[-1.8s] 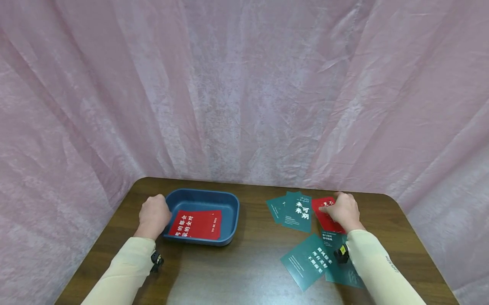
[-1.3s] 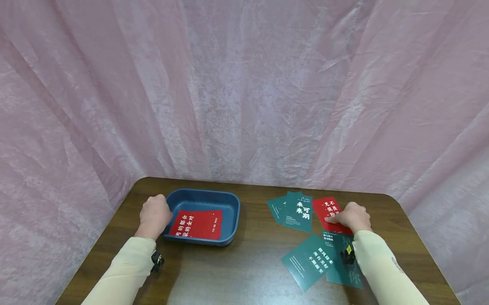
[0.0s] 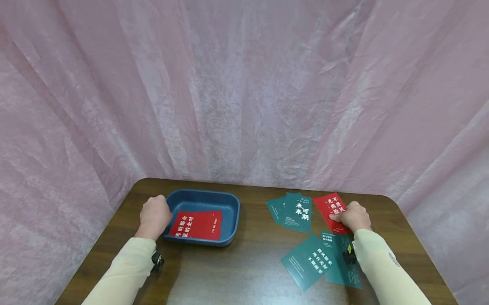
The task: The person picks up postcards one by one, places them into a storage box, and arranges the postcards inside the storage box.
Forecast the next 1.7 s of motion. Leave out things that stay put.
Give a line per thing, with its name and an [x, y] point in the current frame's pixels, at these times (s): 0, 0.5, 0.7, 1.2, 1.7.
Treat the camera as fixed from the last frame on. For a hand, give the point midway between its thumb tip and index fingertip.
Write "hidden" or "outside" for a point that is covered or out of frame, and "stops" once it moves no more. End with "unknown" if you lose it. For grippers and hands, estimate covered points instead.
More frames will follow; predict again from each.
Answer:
red postcard with white characters: [333, 213] [333, 210] [334, 210] [336, 205] [325, 196]
right hand: [337, 214] [337, 208] [338, 205] [342, 196] [329, 186]

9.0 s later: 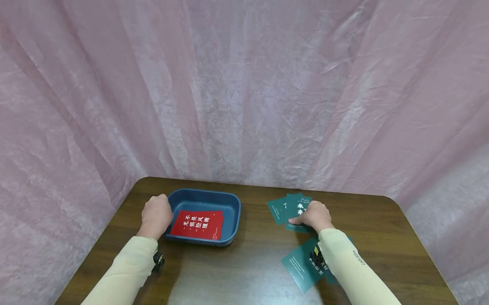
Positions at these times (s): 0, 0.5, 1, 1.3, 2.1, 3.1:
green postcard reading 未来可期: [299, 213] [299, 212] [299, 211] [299, 208] [295, 201] [251, 183]
right hand: [297, 217] [300, 215] [298, 215] [299, 210] [300, 191] [254, 176]

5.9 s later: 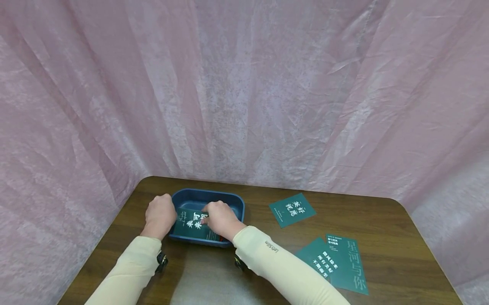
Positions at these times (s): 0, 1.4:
right hand: [198, 217] [263, 198]

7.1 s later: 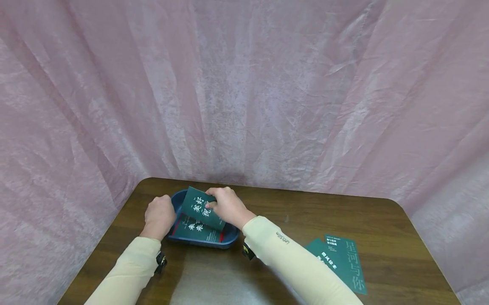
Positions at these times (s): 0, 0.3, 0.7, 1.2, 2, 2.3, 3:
green postcard reading 美好祝愿: [204, 209] [200, 215] [197, 221] [195, 225] stops
right hand: [203, 199] [198, 206] [194, 212] [191, 218] [192, 216] [191, 217] [237, 204]

